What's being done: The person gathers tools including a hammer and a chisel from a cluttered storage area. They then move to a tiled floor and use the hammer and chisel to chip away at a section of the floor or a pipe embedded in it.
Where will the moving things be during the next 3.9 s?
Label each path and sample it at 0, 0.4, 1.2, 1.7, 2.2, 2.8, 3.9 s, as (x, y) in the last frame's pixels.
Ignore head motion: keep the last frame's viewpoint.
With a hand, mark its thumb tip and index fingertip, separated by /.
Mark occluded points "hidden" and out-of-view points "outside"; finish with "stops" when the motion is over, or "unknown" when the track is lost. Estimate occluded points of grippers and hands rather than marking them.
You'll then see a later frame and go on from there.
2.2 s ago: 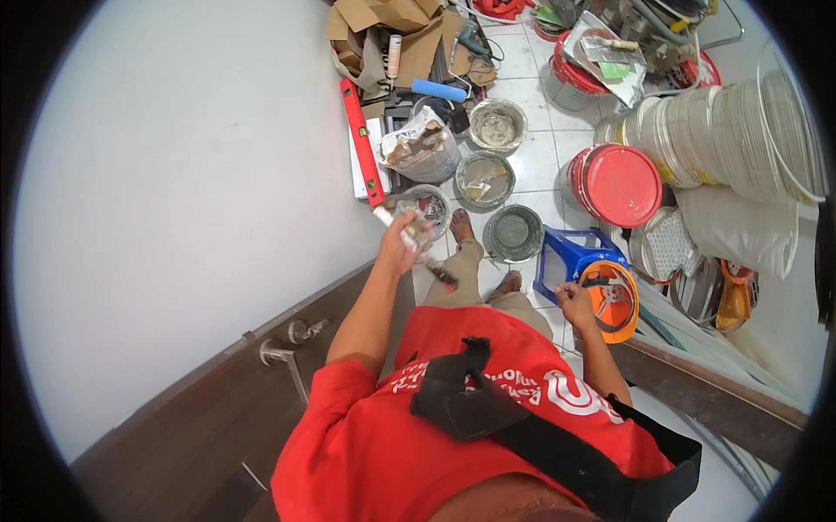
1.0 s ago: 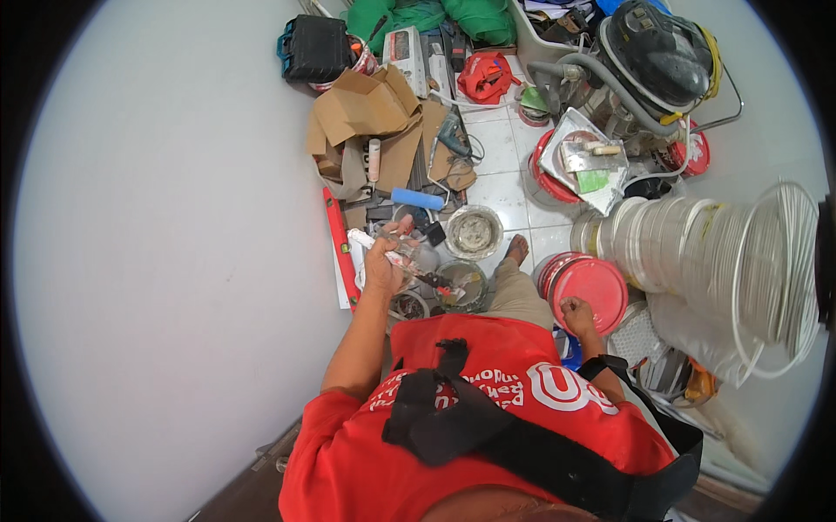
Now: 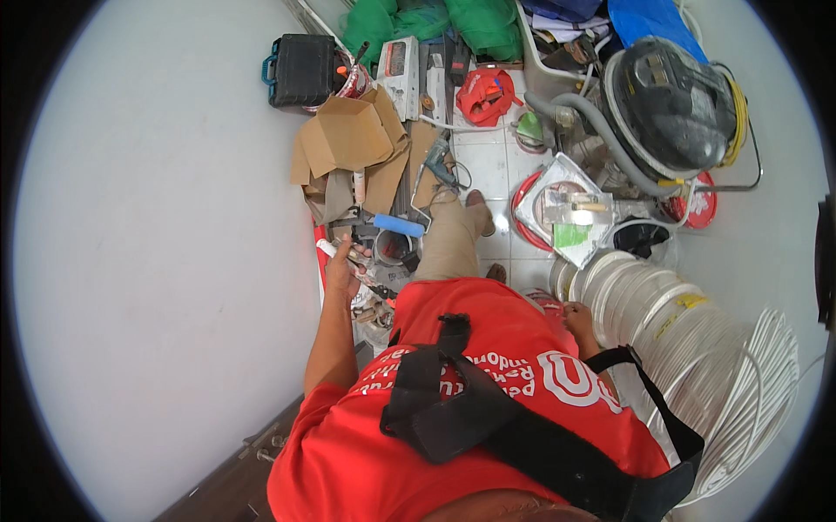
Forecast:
black tool case with blue latches: (303, 70) (303, 70) (303, 70) (303, 70) (303, 70) (310, 77) (301, 37)
white pipe with red-handled tap: (358, 273) (350, 211) (367, 195) (416, 216) (463, 229) (541, 190) (491, 190)
left hand: (344, 235)/(350, 242) (365, 197)/(365, 209) (371, 178)/(380, 189) (405, 197)/(417, 205) (459, 214)/(471, 226) (528, 176)/(544, 183) (485, 174)/(499, 179)
right hand: (563, 302)/(562, 304) (558, 213)/(557, 218) (515, 64)/(520, 69) (477, 36)/(487, 40) (380, 30)/(385, 31) (275, 71)/(266, 74) (289, 11)/(279, 21)

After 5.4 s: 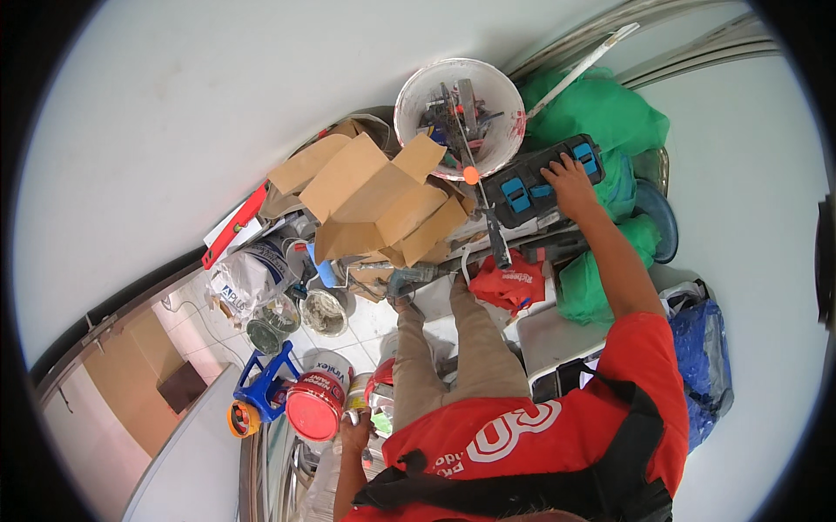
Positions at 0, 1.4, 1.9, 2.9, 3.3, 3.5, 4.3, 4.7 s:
chisel with orange guard grip: hidden hidden hidden hidden (506, 109) (511, 127) (450, 216) (425, 323)
white pipe with red-handled tap: (354, 420) (390, 415) (395, 420) (378, 411) (372, 394) (361, 393) (340, 356) (375, 337)
left hand: (366, 409)/(367, 416) (399, 407)/(402, 415) (402, 407)/(401, 419) (382, 396)/(386, 403) (380, 383)/(382, 390) (370, 380)/(372, 388) (332, 343)/(343, 338) (397, 337)/(395, 327)
right hand: (561, 186)/(544, 168) (492, 111)/(493, 107) (488, 109)/(484, 102) (489, 98)/(492, 94) (542, 122)/(537, 107) (557, 147)/(549, 125) (513, 234)/(496, 200) (459, 323)/(440, 299)

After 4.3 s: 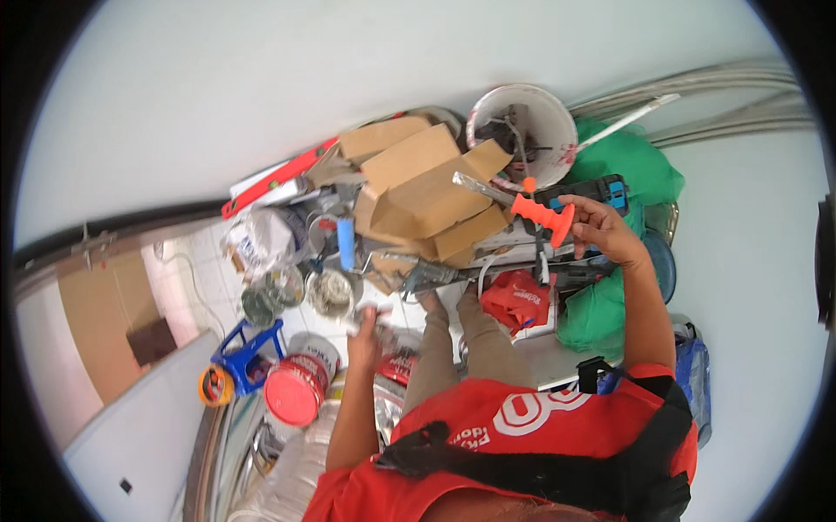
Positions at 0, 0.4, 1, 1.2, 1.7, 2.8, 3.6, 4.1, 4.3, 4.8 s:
chisel with orange guard grip: (522, 206) (482, 296) (437, 338) (408, 353) (393, 373) (384, 357) (366, 356) (344, 343) (334, 343) (312, 400)
hammer with orange and grey handle: (537, 235) (537, 235) (537, 235) (537, 235) (547, 218) (594, 166) (733, 192) (586, 277) (638, 281) (505, 316)
white pipe with red-handled tap: (370, 326) (428, 304) (404, 349) (381, 370) (378, 405) (374, 395) (359, 393) (345, 380) (347, 391) (337, 435)
left hand: (366, 310)/(374, 310) (452, 306)/(448, 298) (429, 355)/(424, 347) (406, 373)/(398, 369) (395, 394)/(388, 394) (391, 378)/(385, 381) (374, 376)/(367, 377) (358, 368)/(347, 366) (353, 371)/(338, 367) (328, 415)/(327, 412)
right hand: (573, 229)/(561, 202) (517, 298)/(499, 276) (503, 221)/(515, 211) (510, 193)/(528, 180) (531, 151)/(542, 148) (602, 126)/(613, 134) (779, 334)/(773, 302) (570, 297)/(575, 312) (595, 294)/(597, 300) (504, 296)/(523, 306)

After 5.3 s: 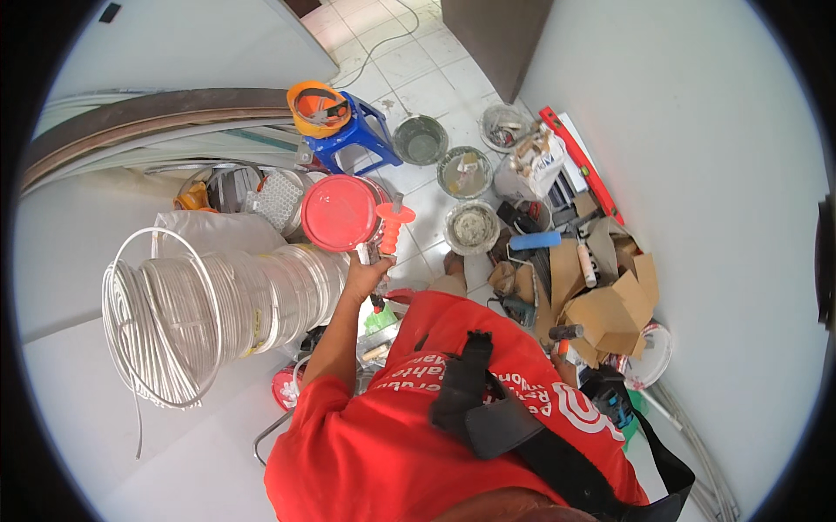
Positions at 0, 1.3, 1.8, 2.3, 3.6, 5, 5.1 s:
chisel with orange guard grip: (391, 235) (332, 115) (332, 87) (344, 40) (311, 9) hidden hidden
hammer with orange and grey handle: (563, 346) hidden hidden hidden outside (167, 90) (160, 101)
white pipe with red-handled tap: (368, 271) (314, 135) (322, 100) (336, 50) (314, 9) hidden hidden
left hand: (393, 260)/(385, 253) (332, 128)/(330, 133) (340, 94)/(336, 99) (349, 42)/(345, 51) (316, 2)/(320, 4) (200, 69)/(204, 68) (192, 82)/(196, 80)

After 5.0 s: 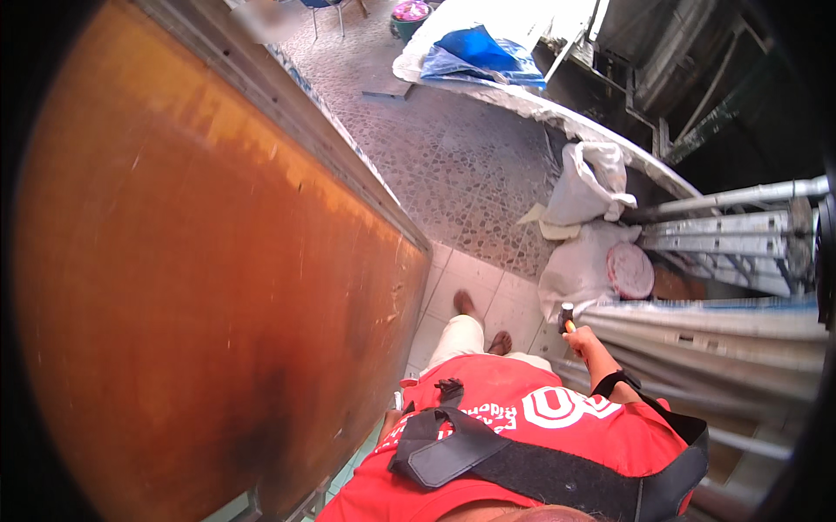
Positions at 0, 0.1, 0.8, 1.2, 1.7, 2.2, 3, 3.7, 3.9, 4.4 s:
chisel with orange guard grip: hidden hidden hidden hidden (327, 165) (285, 88) (300, 28) (329, 16) (359, 27) (378, 56)
hammer with orange and grey handle: (571, 329) (579, 298) (528, 143) (474, 80) (406, 66) (342, 52) (322, 41) (298, 41) (331, 53) (362, 80)
white pipe with red-handled tap: hidden hidden hidden hidden (320, 176) (278, 97) (293, 34) (322, 14) (353, 23) (376, 48)
left hand: (402, 415)/(403, 417) (414, 390)/(414, 392) (436, 208)/(436, 214) (414, 180)/(416, 187) (332, 159)/(335, 165) (289, 87)/(287, 91) (292, 31)/(292, 33) (320, 12)/(323, 13) (350, 26)/(354, 26) (372, 53)/(376, 52)
right hand: (562, 336)/(571, 345) (571, 305)/(581, 313) (526, 148)/(536, 155) (469, 87)/(484, 86) (397, 71)/(414, 72) (333, 56)/(348, 57) (311, 42)/(317, 44) (300, 38)/(298, 42) (330, 50)/(330, 55) (364, 77)/(370, 77)

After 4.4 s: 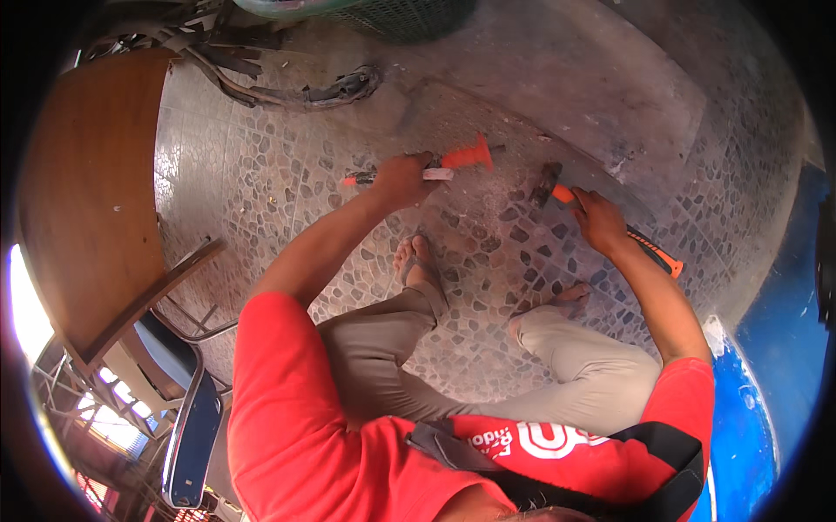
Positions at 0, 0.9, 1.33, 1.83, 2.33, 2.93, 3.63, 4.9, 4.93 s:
hammer with orange and grey handle: (601, 218) (578, 202) stops
white pipe with red-handled tap: (398, 175) (425, 145) (428, 149) (426, 153) (395, 160) (385, 164) stops
short metal pipe fitting: hidden (431, 100) (431, 106) (455, 105) (443, 106) (443, 106) (457, 119) hidden hidden
left hand: (438, 183)/(427, 168) (442, 103)/(441, 98) (434, 100)/(437, 99) (442, 102)/(442, 110) (397, 113)/(384, 125) (422, 128)/(403, 122) (452, 128)/(449, 110) (429, 111)/(443, 105) (428, 111)/(442, 105)
right hand: (578, 211)/(576, 191) (585, 216)/(575, 192) (591, 219)/(582, 196) (589, 218)/(582, 197) (588, 216)/(579, 197) (593, 221)/(592, 200) stops

